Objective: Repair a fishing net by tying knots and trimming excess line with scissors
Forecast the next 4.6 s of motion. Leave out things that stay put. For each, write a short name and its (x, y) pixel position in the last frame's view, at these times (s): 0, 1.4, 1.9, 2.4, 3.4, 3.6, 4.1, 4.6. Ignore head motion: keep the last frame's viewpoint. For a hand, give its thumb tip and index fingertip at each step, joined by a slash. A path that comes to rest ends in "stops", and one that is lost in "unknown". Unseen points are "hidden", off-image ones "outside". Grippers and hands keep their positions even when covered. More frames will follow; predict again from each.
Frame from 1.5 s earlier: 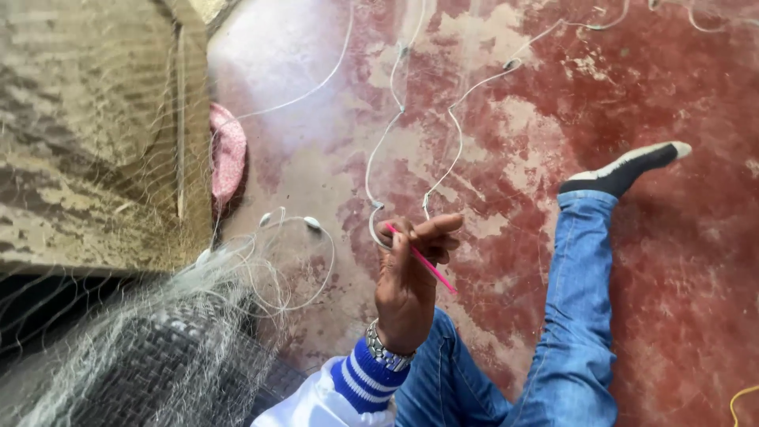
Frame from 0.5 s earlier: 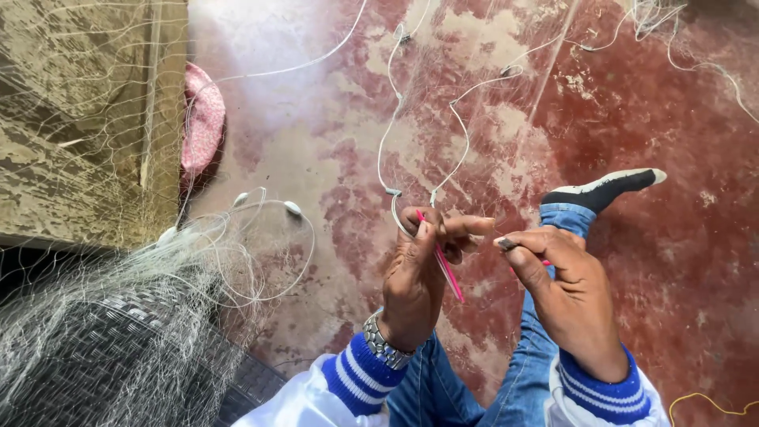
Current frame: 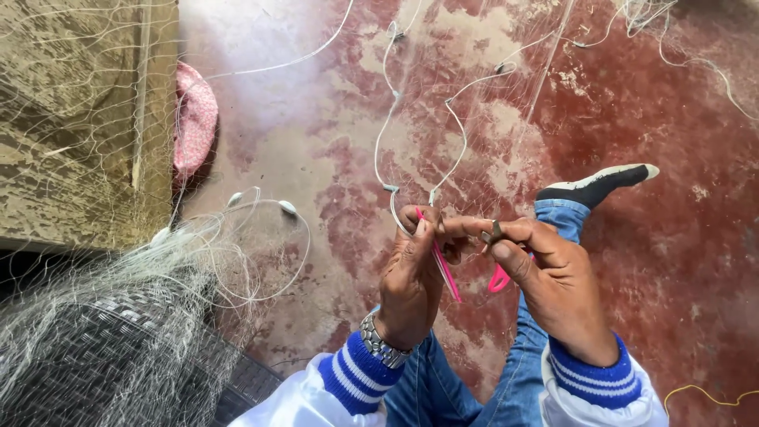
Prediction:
pink netting needle: (440, 257) (449, 259) (453, 262) (452, 262) (454, 261) (455, 261) (458, 268) (448, 299)
pink-handled scissors: (499, 263) (519, 251) (527, 244) (526, 247) (529, 244) (531, 247) (494, 302) hidden
fishing net with weighted white cord: (409, 221) (413, 224) (416, 226) (415, 226) (416, 226) (417, 226) (432, 231) (442, 216)
left hand: (424, 222)/(430, 229) (440, 236)/(449, 232) (449, 241)/(456, 242) (447, 239)/(455, 239) (447, 240)/(455, 241) (451, 240)/(456, 238) (465, 258)/(469, 252) (438, 223)/(454, 219)
right hand: (498, 251)/(485, 235) (503, 252)/(506, 234) (503, 246)/(501, 226) (501, 246)/(500, 225) (502, 244)/(504, 227) (506, 243)/(505, 225) (460, 295)/(469, 276) (453, 323)/(451, 309)

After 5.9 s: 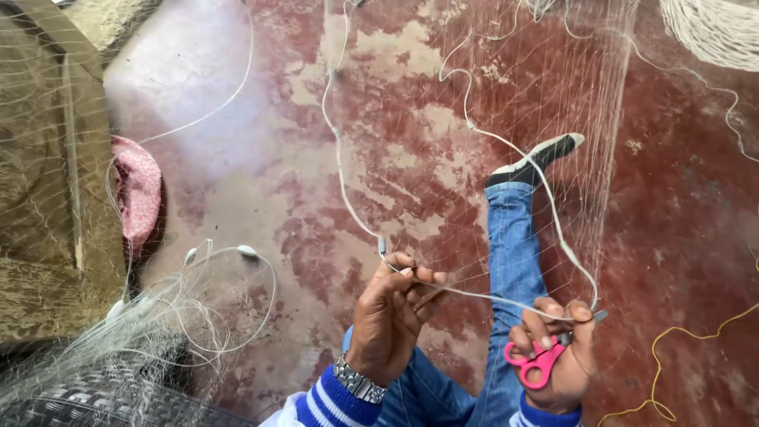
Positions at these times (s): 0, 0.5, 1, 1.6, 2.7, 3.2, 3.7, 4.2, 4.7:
pink netting needle: hidden hidden hidden hidden (491, 270) (479, 294) (481, 289) (609, 307) (648, 316)
pink-handled scissors: (546, 353) (533, 352) (525, 349) hidden (477, 312) stops
fishing net with weighted white cord: (445, 282) (435, 304) (415, 283) (375, 257) (413, 266) (429, 269) (435, 272) (433, 274) (429, 273)
left hand: (405, 273)/(404, 261) (422, 272)/(428, 252) (387, 256)/(396, 252) (377, 253)/(383, 248) (431, 276)/(415, 251) (460, 299)/(445, 265) (464, 297)/(447, 270) (452, 294)/(439, 268) (448, 290)/(435, 267)
right hand: (584, 316)/(582, 316) (562, 318)/(560, 318) (546, 315)/(542, 315) (453, 284)/(458, 278) (490, 287)/(490, 286) (502, 313)/(501, 299) (499, 309)/(490, 280) (599, 319)/(592, 296) (658, 320)/(654, 305)

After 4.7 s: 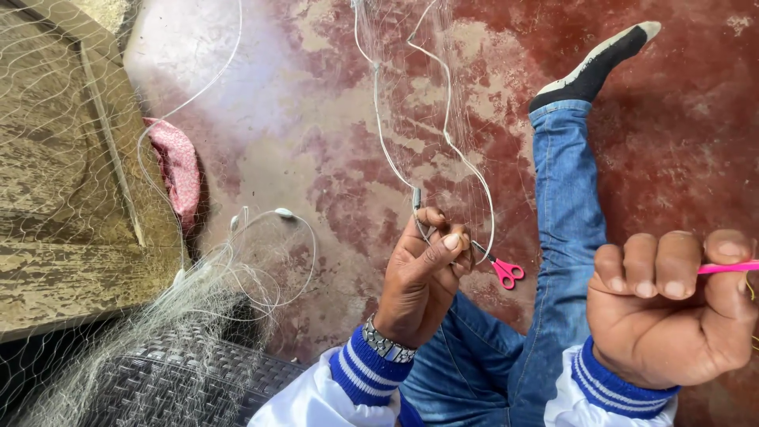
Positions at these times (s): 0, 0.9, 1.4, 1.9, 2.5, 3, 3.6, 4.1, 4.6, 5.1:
pink netting needle: (721, 268) (516, 261) (530, 243) (519, 245) (497, 226) (454, 246) (486, 288) (534, 248) (686, 363) (538, 308)
fishing net with weighted white cord: (433, 228) (432, 231) (419, 230) (424, 231) (425, 231) (425, 230) (414, 223) (426, 228) (427, 235) (437, 236)
left hand: (453, 246)/(441, 220) (455, 250)/(439, 229) (445, 246)/(418, 236) (449, 247)/(423, 236) (455, 250)/(427, 239) (459, 254)/(432, 243) (447, 239)/(419, 234) (460, 246)/(430, 241) (458, 251)/(427, 244) (462, 255)/(435, 247)
right hand: (737, 273)/(731, 254) (486, 251)/(486, 239) (492, 239)/(494, 232) (484, 239)/(485, 230) (490, 233)/(497, 218) (445, 255)/(446, 231) (489, 290)/(472, 283) (536, 261)/(554, 219) (716, 383)/(686, 362) (524, 318)/(521, 286)

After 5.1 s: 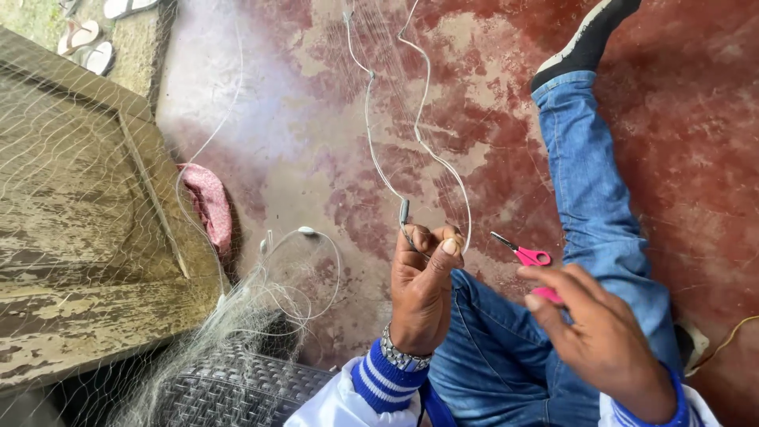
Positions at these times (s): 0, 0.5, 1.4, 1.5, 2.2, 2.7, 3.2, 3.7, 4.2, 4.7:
pink netting needle: (547, 295) (514, 334) (479, 315) (474, 326) (493, 280) (485, 239) (451, 260) (637, 283) (558, 272) (592, 241)
left hand: (450, 252)/(425, 248) (458, 257)/(432, 249) (454, 250)/(449, 238) (448, 249)/(448, 237) (451, 253)/(435, 240) (453, 258)/(435, 245) (469, 268)/(447, 248) (439, 249)/(418, 239) (433, 249)/(414, 239) (439, 250)/(422, 239)
right hand: (532, 307)/(527, 274) (491, 343)/(473, 332) (492, 313)/(449, 313) (486, 322)/(445, 323) (506, 288)/(485, 272) (490, 248)/(491, 229) (457, 266)/(455, 241) (606, 278)/(606, 253) (533, 294)/(526, 299) (554, 262)/(541, 254)

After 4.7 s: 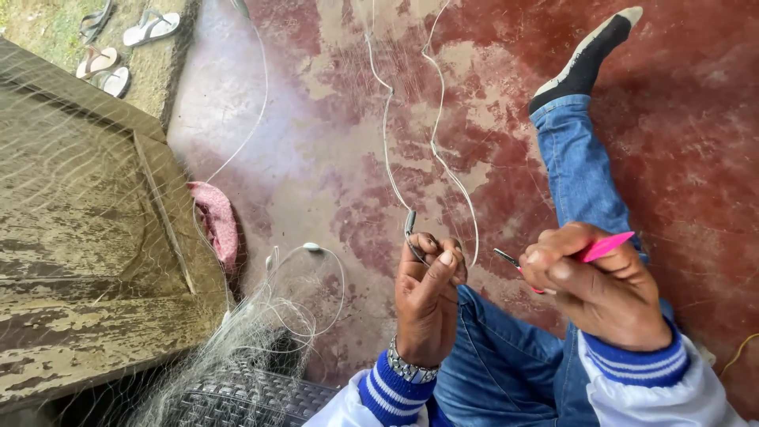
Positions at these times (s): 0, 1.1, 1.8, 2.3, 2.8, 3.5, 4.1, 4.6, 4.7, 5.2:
pink netting needle: (595, 250) (533, 251) (468, 240) (415, 337) (483, 272) (510, 313) (522, 379) (495, 364) (512, 360) (653, 302)
fishing net with weighted white cord: (427, 246) (420, 256) (417, 249) (421, 249) (416, 250) (415, 247) (405, 248) (406, 247) (401, 245) (394, 246)
left hand: (449, 260)/(432, 250) (395, 236)/(404, 229) (416, 252)/(426, 250) (425, 253)/(435, 249) (410, 247)/(421, 245) (417, 251)/(424, 247) (399, 243)/(406, 239) (402, 242)/(408, 241) (411, 253)/(404, 238) (407, 252)/(393, 231)
right hand: (560, 271)/(547, 262) (519, 265)/(510, 261) (471, 247)/(465, 234) (417, 354)/(393, 348) (477, 281)/(464, 272) (500, 315)/(500, 327) (519, 386)/(506, 374) (498, 369)/(481, 358) (513, 363)/(497, 350) (656, 316)/(638, 289)

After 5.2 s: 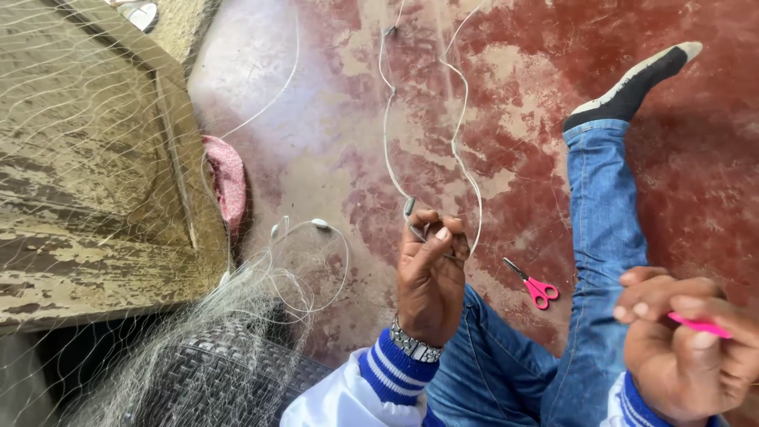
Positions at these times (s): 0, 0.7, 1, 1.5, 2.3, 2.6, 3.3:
pink netting needle: (700, 325) (496, 257) (493, 244) (609, 331) (547, 291) (492, 257) (477, 270)
fishing net with weighted white cord: (428, 229) (446, 240) (448, 238) (447, 238) (432, 231) (430, 233) (447, 238)
left hand: (442, 237)/(429, 213) (446, 240)/(449, 243) (447, 240)/(451, 239) (456, 244)/(457, 241) (429, 225)/(438, 220) (425, 228)/(433, 220) (465, 268)/(457, 242)
right hand: (700, 339)/(685, 310) (501, 260)/(492, 247) (492, 250)/(481, 232) (582, 347)/(586, 324) (553, 295)/(547, 279) (506, 266)/(496, 247) (470, 283)/(461, 269)

